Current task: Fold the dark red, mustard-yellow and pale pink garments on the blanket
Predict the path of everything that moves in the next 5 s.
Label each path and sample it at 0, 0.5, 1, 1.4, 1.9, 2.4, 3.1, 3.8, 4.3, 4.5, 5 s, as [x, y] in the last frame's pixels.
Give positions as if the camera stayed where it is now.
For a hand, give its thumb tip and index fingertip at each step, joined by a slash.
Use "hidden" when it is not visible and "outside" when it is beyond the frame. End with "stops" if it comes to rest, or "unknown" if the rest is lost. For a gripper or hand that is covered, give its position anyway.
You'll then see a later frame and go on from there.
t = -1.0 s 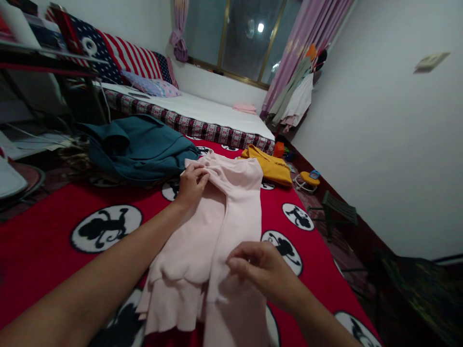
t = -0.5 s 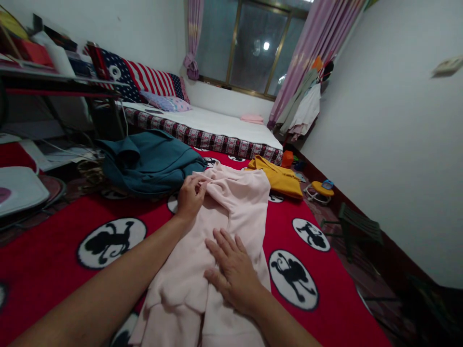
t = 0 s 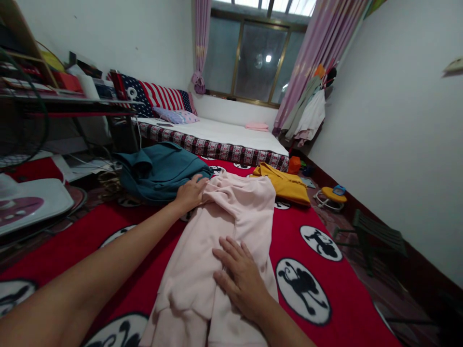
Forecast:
pale pink hoodie: [219, 253] [219, 252] [219, 249] [226, 244] [229, 240] [231, 239] [230, 245] [230, 245] [227, 256] [224, 258] [224, 259]
left hand: [201, 190]/[208, 181] [204, 177]/[202, 177] [227, 202]/[231, 199] [238, 204]/[237, 212] [237, 210]/[238, 208] [238, 210]/[239, 204] [239, 211]/[241, 203] [237, 208]/[240, 204] [238, 207]/[240, 206] [246, 218]/[248, 214] [229, 215]/[242, 214]
right hand: [214, 273]/[211, 252] [217, 273]/[212, 254] [218, 273]/[213, 255] [245, 243]/[239, 235] [270, 183]/[263, 180] [269, 187]/[270, 188] [255, 201]/[256, 199] [242, 202]/[246, 192] [272, 257]/[265, 252] [287, 295]/[274, 293] [280, 301]/[270, 307]

